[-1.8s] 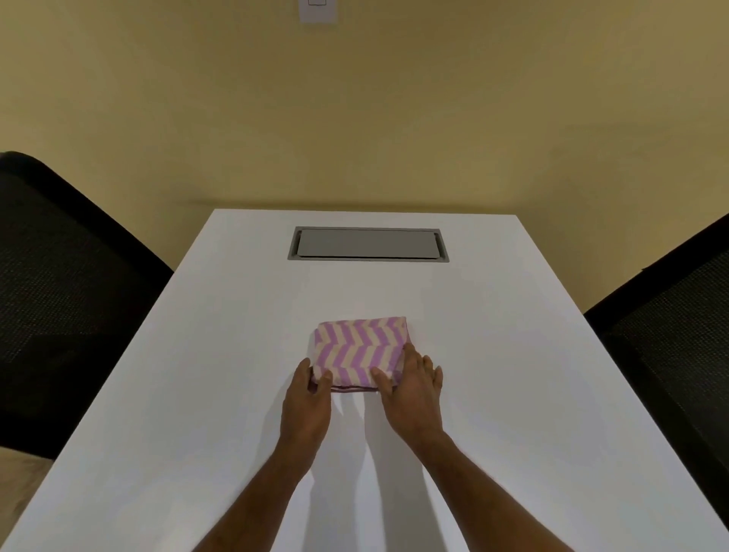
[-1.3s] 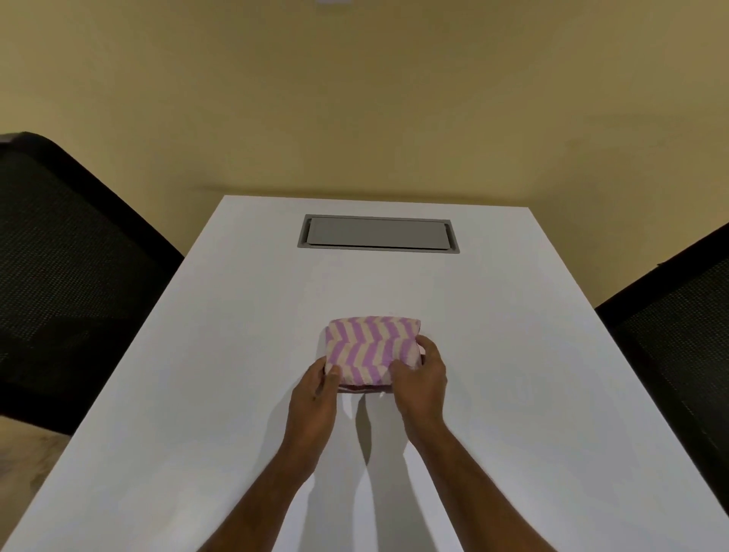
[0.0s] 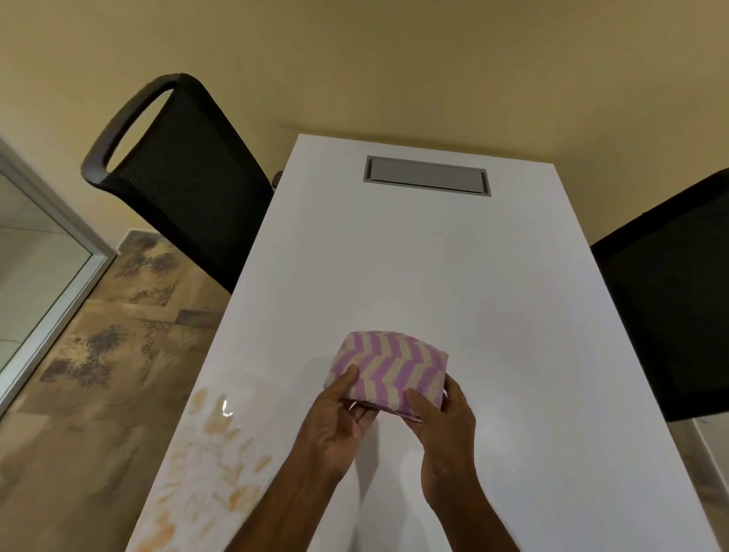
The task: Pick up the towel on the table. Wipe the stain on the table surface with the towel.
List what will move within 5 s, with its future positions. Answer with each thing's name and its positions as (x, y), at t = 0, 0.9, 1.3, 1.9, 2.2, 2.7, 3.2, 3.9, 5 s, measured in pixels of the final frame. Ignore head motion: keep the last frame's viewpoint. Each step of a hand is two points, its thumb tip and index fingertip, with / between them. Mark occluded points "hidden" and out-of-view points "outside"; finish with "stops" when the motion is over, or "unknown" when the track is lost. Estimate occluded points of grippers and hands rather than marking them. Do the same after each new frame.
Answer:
pink and white zigzag towel: (390, 372) (314, 539) outside outside outside outside outside outside outside
left hand: (362, 372)/(361, 371) (308, 549)/(314, 527) outside outside outside outside outside outside outside
right hand: (407, 385)/(428, 365) outside/(329, 511) outside outside outside outside outside outside outside

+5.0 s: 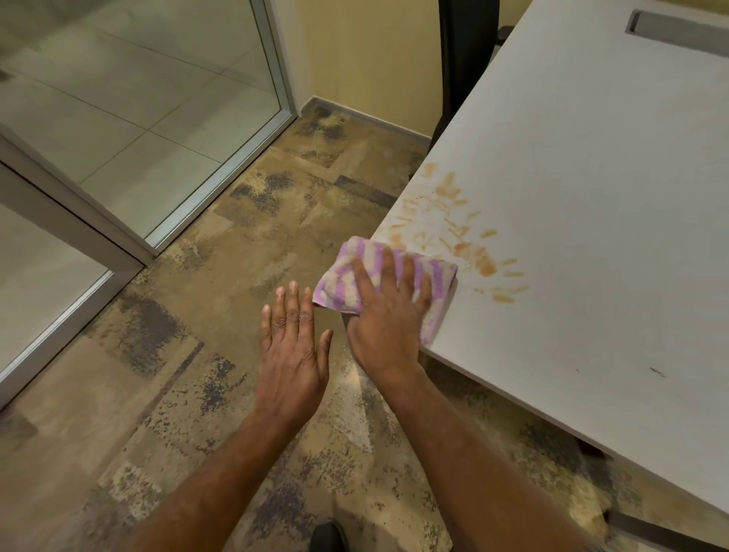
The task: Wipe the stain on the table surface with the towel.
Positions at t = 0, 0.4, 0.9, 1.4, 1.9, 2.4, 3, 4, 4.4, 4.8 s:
pink and white zigzag towel: (387, 285) (406, 320) (417, 282) (403, 304) (520, 297) (487, 312) (464, 256) (567, 367) (637, 351) (526, 330)
left hand: (325, 331)/(302, 290) (323, 333)/(305, 291) (321, 318)/(302, 278) (324, 319)/(302, 275) (340, 306)/(319, 267) (346, 303)/(330, 265) (348, 303)/(337, 267) (354, 302)/(339, 270) (360, 305)/(344, 271) (367, 299)/(350, 266)
right hand: (354, 308)/(358, 254) (394, 355)/(379, 297) (389, 304)/(395, 250) (389, 335)/(379, 281) (487, 322)/(509, 272) (465, 341)/(471, 293) (441, 278)/(448, 227) (537, 404)/(557, 343) (595, 364)/(637, 321) (514, 370)/(516, 307)

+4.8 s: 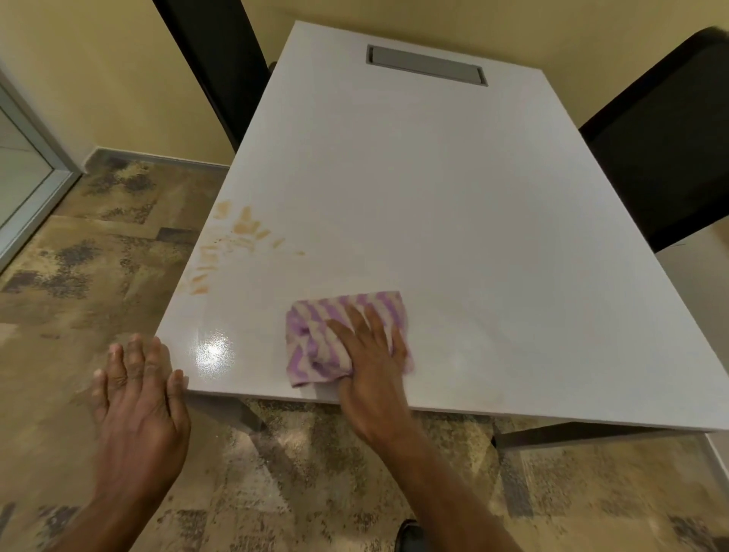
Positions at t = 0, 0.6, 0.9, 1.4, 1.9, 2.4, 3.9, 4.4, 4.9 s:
pink and white zigzag towel: (346, 337) (346, 273) (254, 273) (271, 345) (297, 283) (278, 254) (293, 258) (266, 214) (216, 241)
left hand: (173, 373)/(148, 342) (169, 367)/(147, 335) (169, 368)/(151, 331) (157, 377)/(148, 340) (163, 351)/(151, 314) (174, 337)/(160, 304) (169, 294)/(167, 261) (166, 292)/(170, 264) (142, 270)/(130, 238)
right hand: (348, 378)/(332, 319) (329, 303)/(335, 254) (241, 304)/(232, 257) (258, 387)/(247, 330) (283, 315)/(285, 260) (257, 279)/(261, 234) (276, 281)/(285, 236) (244, 232)/(252, 192) (177, 273)/(185, 234)

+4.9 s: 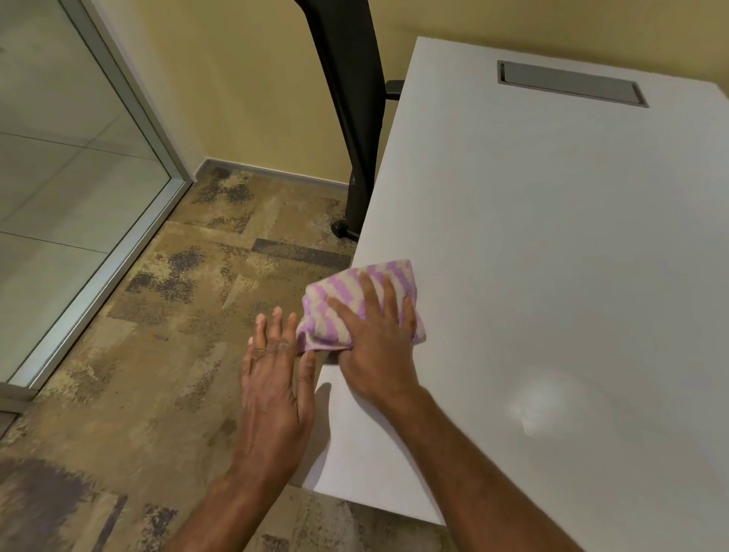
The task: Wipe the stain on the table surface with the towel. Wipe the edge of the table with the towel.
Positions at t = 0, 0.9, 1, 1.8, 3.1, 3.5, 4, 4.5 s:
pink and white zigzag towel: (362, 307) (452, 480) (495, 488) (571, 354) (368, 349) (377, 416) (596, 502) outside
left hand: (307, 356)/(290, 312) (359, 373)/(341, 326) (368, 372)/(349, 328) (391, 351)/(369, 308) (327, 350)/(310, 308) (292, 371)/(283, 328) (330, 453)/(320, 397) outside/(378, 535)
right hand: (324, 342)/(330, 295) (410, 551)/(420, 460) (446, 528)/(465, 461) (533, 367)/(576, 323) (316, 391)/(328, 331) (378, 449)/(381, 393) (572, 522)/(572, 541) outside

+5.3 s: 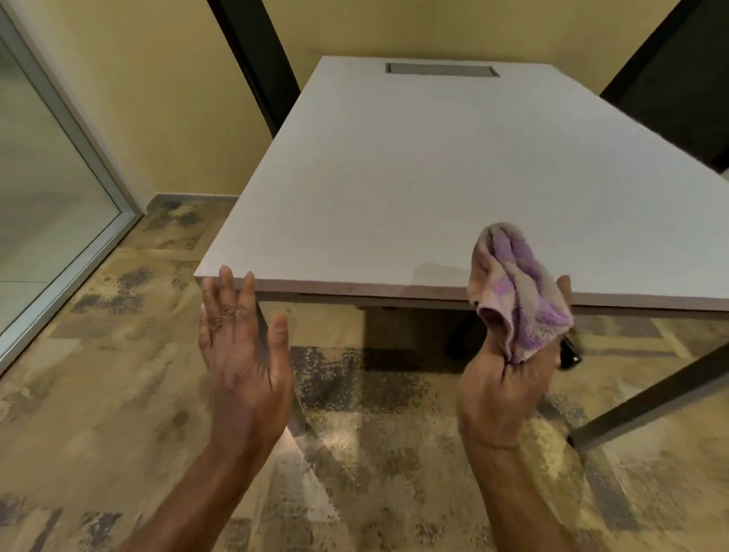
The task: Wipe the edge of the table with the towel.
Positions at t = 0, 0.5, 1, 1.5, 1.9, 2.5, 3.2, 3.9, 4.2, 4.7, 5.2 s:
pink and white zigzag towel: (516, 291) (615, 335) (571, 318) (545, 302) (502, 301) (405, 299) (298, 306) (250, 306) (246, 294) (334, 313) (247, 290)
left hand: (277, 320)/(243, 274) (274, 354)/(242, 312) (274, 371)/(240, 325) (274, 367)/(240, 319) (252, 347)/(205, 304) (225, 334)/(165, 295) (197, 341)/(154, 297) (174, 342)/(131, 297) (177, 346)/(141, 298) (188, 339)/(144, 299) (184, 332)/(144, 289)
right hand: (499, 312)/(555, 286) (575, 348)/(624, 340) (542, 322)/(616, 325) (512, 312)/(572, 291) (469, 315)/(521, 289) (377, 313)/(411, 287) (275, 330)/(286, 282) (200, 320)/(203, 281) (201, 325)/(178, 290) (320, 331)/(292, 297) (197, 320)/(184, 287)

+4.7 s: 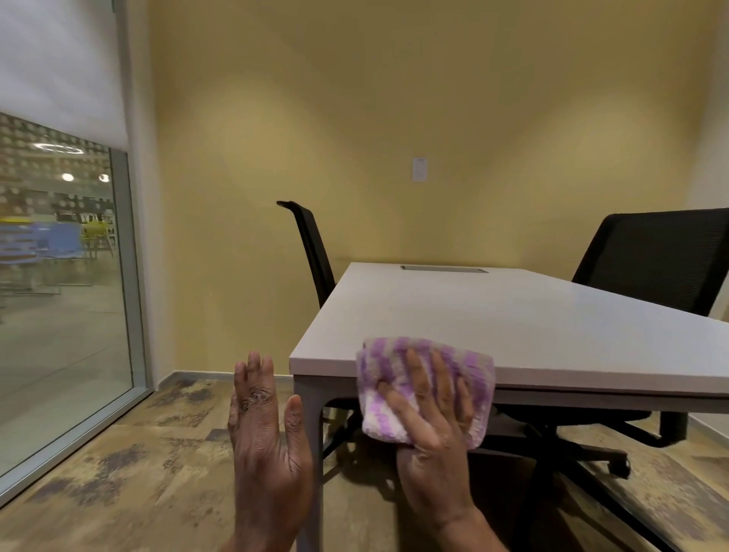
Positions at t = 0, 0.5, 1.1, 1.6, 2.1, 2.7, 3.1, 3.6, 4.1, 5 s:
pink and white zigzag towel: (425, 389) (339, 369) (312, 326) (359, 244) (417, 202) (373, 153) (382, 199) (428, 210) (425, 211) (209, 219)
left hand: (290, 401)/(259, 356) (292, 389)/(261, 349) (259, 325)/(229, 302) (281, 216)/(252, 193) (312, 74)/(287, 71) (234, 58)/(241, 77) (298, 94)/(308, 102) (362, 151)/(375, 151) (387, 183)/(402, 199) (324, 239)/(344, 251)
right hand: (407, 417)/(386, 370) (290, 394)/(282, 363) (289, 320)/(268, 305) (368, 225)/(353, 239) (430, 176)/(414, 198) (391, 145)/(391, 142) (393, 181)/(390, 203) (435, 195)/(434, 217) (438, 193)/(446, 217) (219, 206)/(223, 221)

